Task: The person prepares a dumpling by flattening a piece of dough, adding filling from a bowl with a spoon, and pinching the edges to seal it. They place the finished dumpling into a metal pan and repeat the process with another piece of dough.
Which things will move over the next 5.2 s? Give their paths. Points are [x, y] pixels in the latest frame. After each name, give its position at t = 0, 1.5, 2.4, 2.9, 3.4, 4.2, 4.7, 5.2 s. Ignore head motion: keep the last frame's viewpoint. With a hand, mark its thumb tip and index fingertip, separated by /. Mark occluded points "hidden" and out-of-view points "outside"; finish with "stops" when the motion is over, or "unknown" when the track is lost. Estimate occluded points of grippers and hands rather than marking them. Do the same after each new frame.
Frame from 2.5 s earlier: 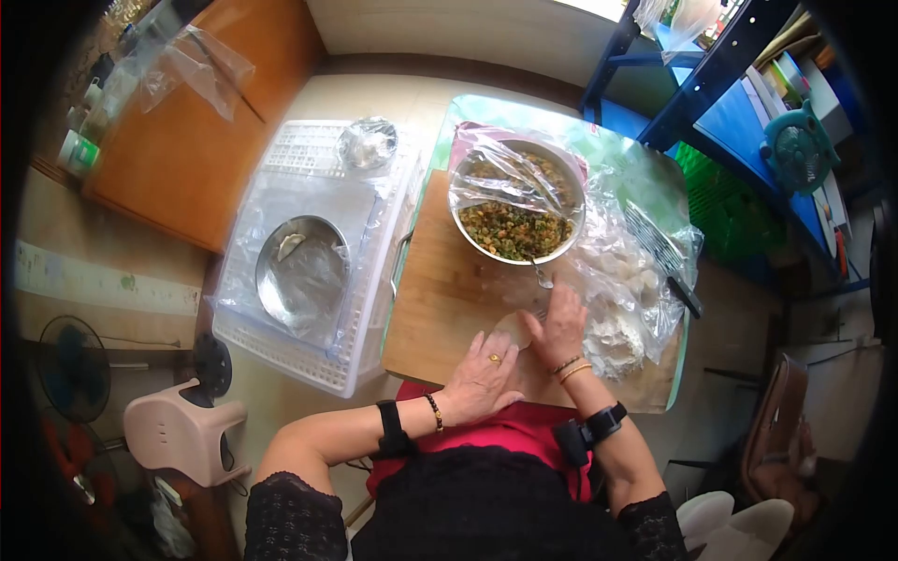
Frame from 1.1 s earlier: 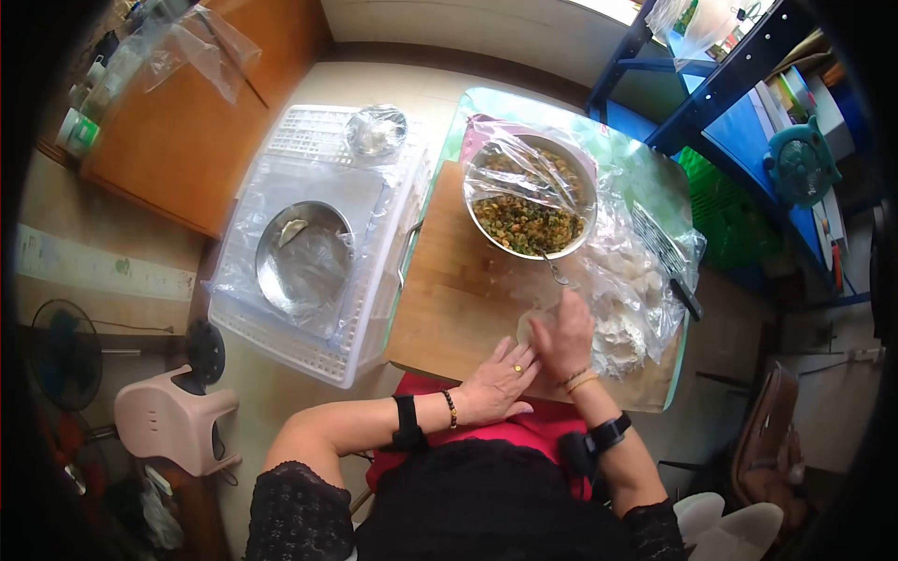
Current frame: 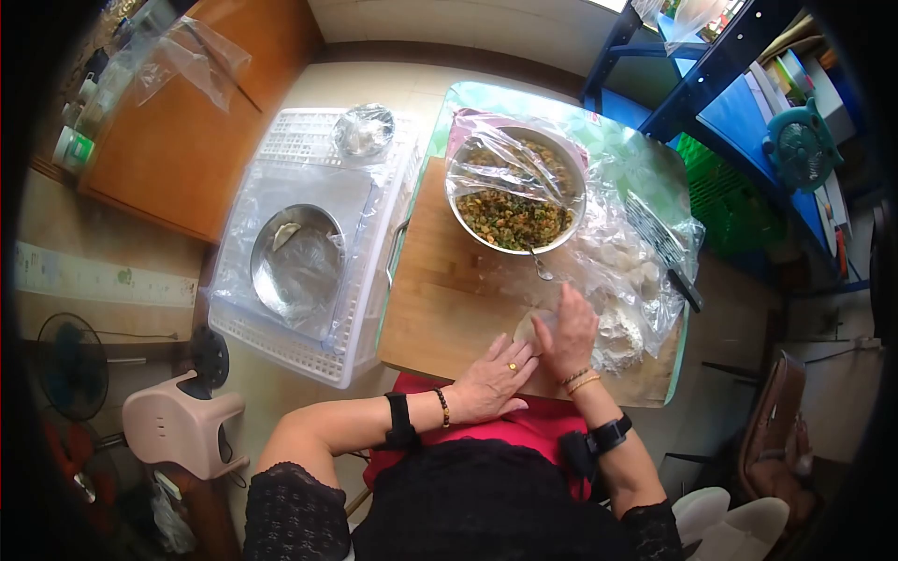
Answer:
round dough wrapper: [530, 332] [532, 327] [523, 332] [516, 333] [503, 328] [528, 335] [516, 333] [506, 328]
small clear cylindrical roller: [551, 316] [544, 325] [557, 295] [557, 295] [559, 295] [564, 306] [556, 291] [565, 293]
left hand: [525, 407]/[533, 359] [525, 408]/[532, 362] [527, 403]/[529, 361] [522, 402]/[522, 357] [517, 386]/[506, 338] [530, 409]/[534, 367] [521, 399]/[520, 359] [519, 383]/[513, 339]
right hand: [539, 320]/[568, 281] [529, 335]/[550, 295] [550, 309]/[571, 269] [542, 307]/[574, 270] [543, 303]/[577, 268] [552, 323]/[582, 285] [543, 305]/[571, 264] [551, 299]/[586, 266]

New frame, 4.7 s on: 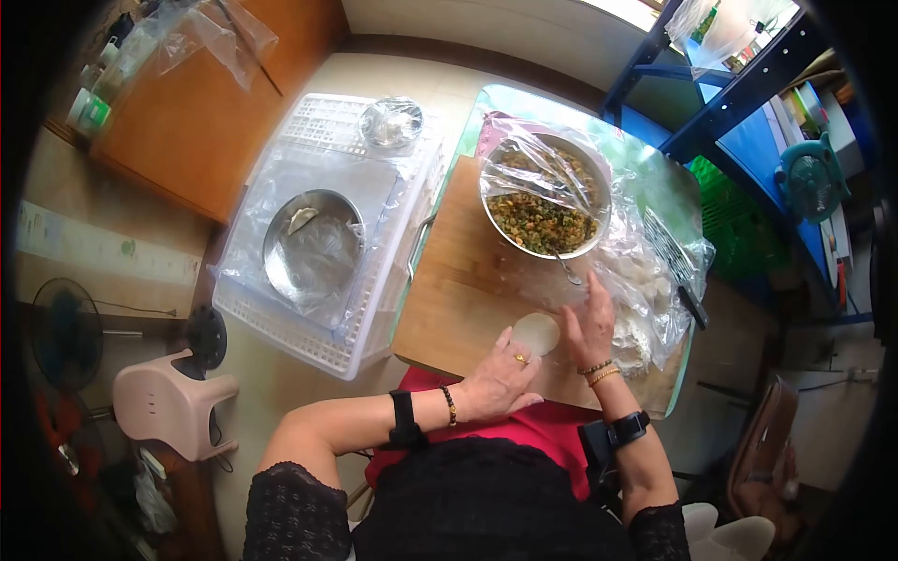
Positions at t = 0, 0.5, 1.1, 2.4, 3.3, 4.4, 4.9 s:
round dough wrapper: [535, 335] [525, 330] [551, 344] [535, 337] [552, 337] [546, 337] [543, 337]
small clear cylindrical roller: [575, 297] [583, 301] [585, 322] [555, 324] [562, 344] [555, 343] [569, 323]
left hand: [535, 401]/[536, 361] [534, 385]/[531, 342] [539, 413]/[548, 374] [527, 407]/[536, 366] [538, 416]/[551, 380] [542, 410]/[553, 369] [537, 410]/[548, 372]
right hand: [561, 310]/[592, 272] [569, 305]/[605, 276] [567, 325]/[605, 295] [551, 331]/[571, 292] [550, 352]/[577, 313] [554, 356]/[566, 318] [556, 335]/[585, 297]

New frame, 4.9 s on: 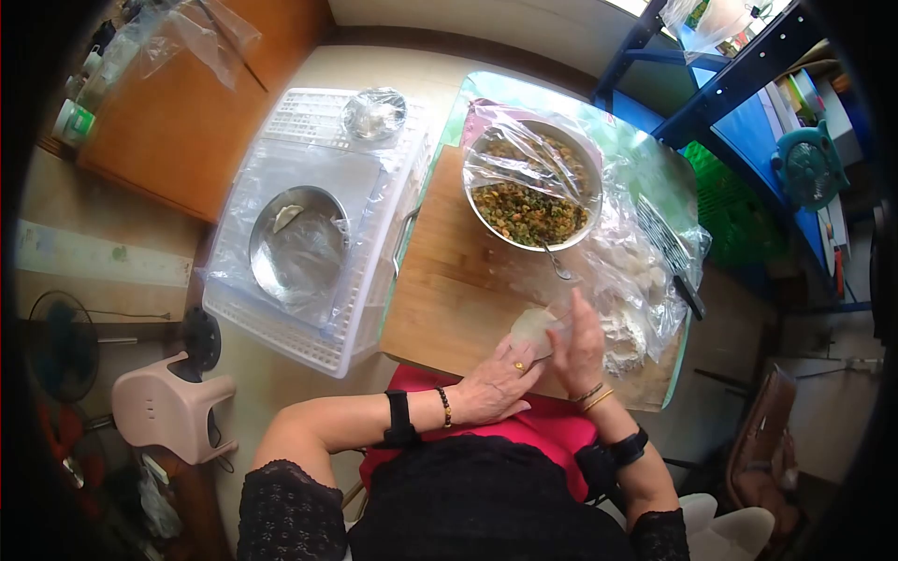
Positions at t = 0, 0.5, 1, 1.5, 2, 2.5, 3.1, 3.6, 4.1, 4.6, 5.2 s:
round dough wrapper: [533, 332] [529, 336] [525, 336] [514, 322] [548, 327] [538, 325] [511, 312] [542, 329] [537, 328] [535, 324] [530, 320]
small clear cylindrical roller: [560, 317] [564, 298] [570, 295] [580, 299] [568, 314] [555, 313] [574, 289] [550, 336] [550, 329] [547, 325] [545, 307]
left hand: [529, 407]/[540, 368] [523, 409]/[536, 369] [513, 406]/[525, 366] [513, 383]/[515, 339] [527, 405]/[543, 368] [527, 398]/[539, 355] [525, 376]/[526, 330] [526, 410]/[537, 375] [529, 397]/[543, 362] [523, 404]/[542, 367] [510, 393]/[524, 354]
right hand: [547, 330]/[576, 291] [550, 311]/[582, 273] [555, 305]/[585, 270] [561, 306]/[600, 272] [551, 320]/[585, 285] [539, 322]/[569, 284] [557, 298]/[592, 261] [542, 345]/[566, 308] [542, 338]/[566, 298] [539, 332]/[559, 291] [533, 313]/[560, 276]

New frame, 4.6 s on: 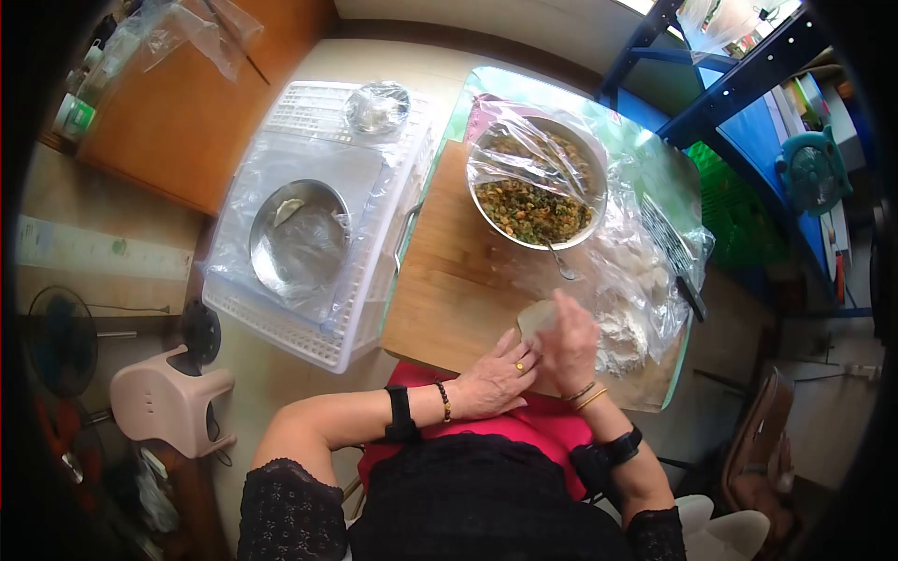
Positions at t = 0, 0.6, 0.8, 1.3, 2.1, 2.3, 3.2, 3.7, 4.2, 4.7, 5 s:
round dough wrapper: [537, 323] [532, 318] [537, 316] [551, 318] [526, 315] [518, 313] [534, 324] [514, 316] [531, 320] [524, 323] [510, 321]
small clear cylindrical roller: [549, 324] [547, 306] [585, 288] [565, 315] [569, 293] [537, 310] [591, 301] [590, 299] [543, 325] [535, 327] [589, 299]
left hand: [524, 403]/[544, 367] [510, 392]/[525, 353] [520, 379]/[525, 336] [532, 396]/[546, 354] [526, 388]/[530, 342] [517, 390]/[523, 344] [530, 399]/[541, 356] [526, 378]/[526, 333] [520, 398]/[533, 364] [516, 397]/[531, 360] [519, 370]/[519, 328]
right hand: [540, 331]/[562, 291] [535, 312]/[563, 275] [567, 289]/[603, 257] [555, 320]/[582, 285] [558, 305]/[590, 267] [527, 318]/[553, 278] [576, 305]/[611, 274] [574, 301]/[612, 271] [534, 333]/[556, 295] [528, 335]/[551, 295] [574, 299]/[609, 271]

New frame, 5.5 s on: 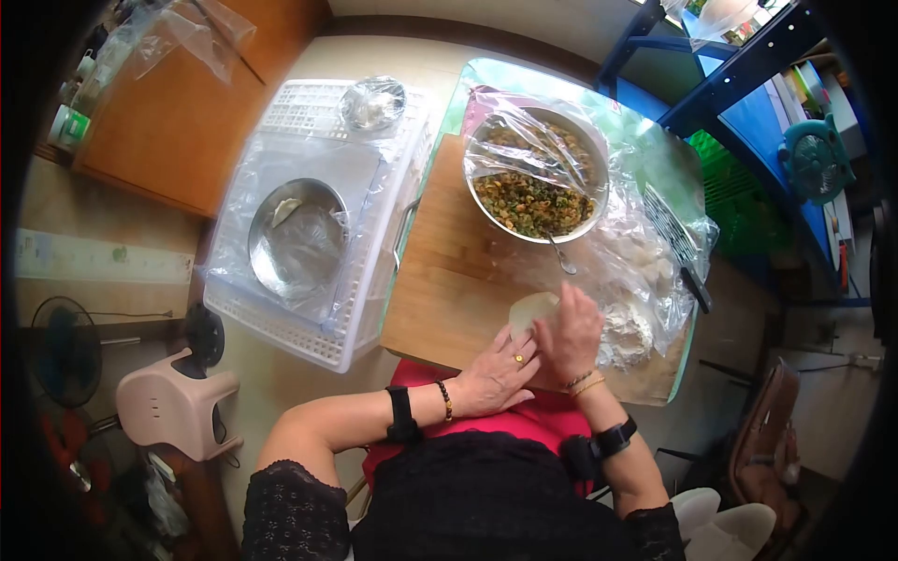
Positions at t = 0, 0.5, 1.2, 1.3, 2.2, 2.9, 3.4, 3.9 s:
round dough wrapper: [533, 317] [521, 316] [551, 320] [552, 319] [543, 325] [533, 324] [529, 328] [528, 331]
small clear cylindrical roller: [551, 313] [540, 303] [551, 329] [568, 308] [586, 302] [548, 320] [600, 284] [569, 279]
left hand: [529, 396]/[539, 358] [519, 386]/[524, 346] [531, 409]/[542, 371] [533, 408]/[545, 369] [537, 383]/[544, 340] [530, 399]/[538, 358] [528, 396]/[539, 361] [486, 328]/[486, 325]
right hand: [536, 321]/[563, 281] [526, 312]/[554, 270] [544, 340]/[564, 299] [550, 320]/[582, 280] [576, 313]/[610, 275] [540, 330]/[564, 282] [586, 295]/[619, 263] [568, 304]/[569, 296]

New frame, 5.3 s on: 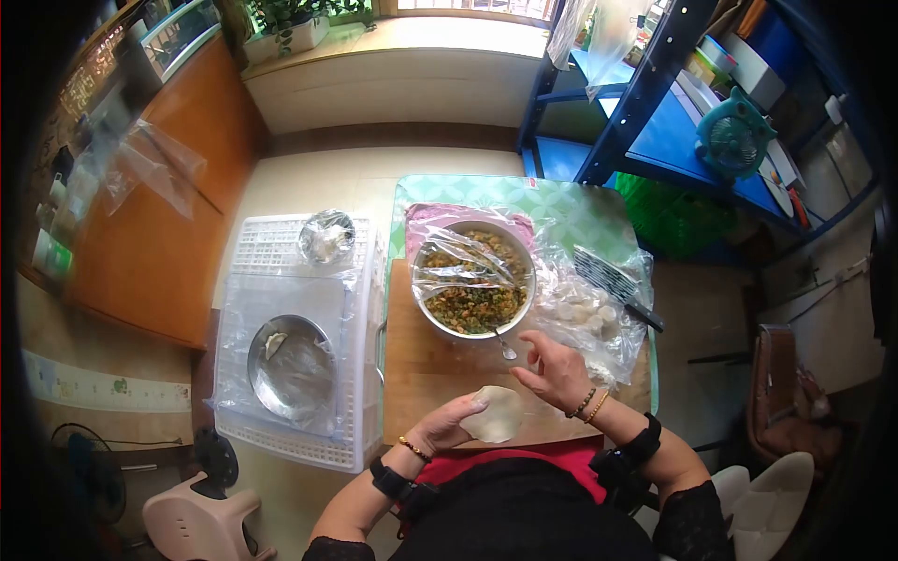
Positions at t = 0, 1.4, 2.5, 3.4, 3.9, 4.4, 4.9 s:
round dough wrapper: [492, 414] [479, 405] [426, 354] [425, 335] [429, 329] [440, 324] [457, 334]
metal spoon: [501, 339] [510, 319] [504, 326] [514, 322] [519, 321] [524, 319] [490, 343]
left hand: [488, 399]/[510, 397] [466, 394]/[492, 388] [414, 349]/[429, 334] [415, 331]/[424, 314] [422, 323]/[431, 306] [434, 317]/[445, 299] [435, 315]/[459, 304]
right hand: [517, 370]/[523, 339] [512, 304]/[516, 306] [524, 317]/[516, 321] [533, 313]/[525, 319] [540, 314]/[532, 319] [544, 313]/[533, 317] [500, 364]/[500, 352]

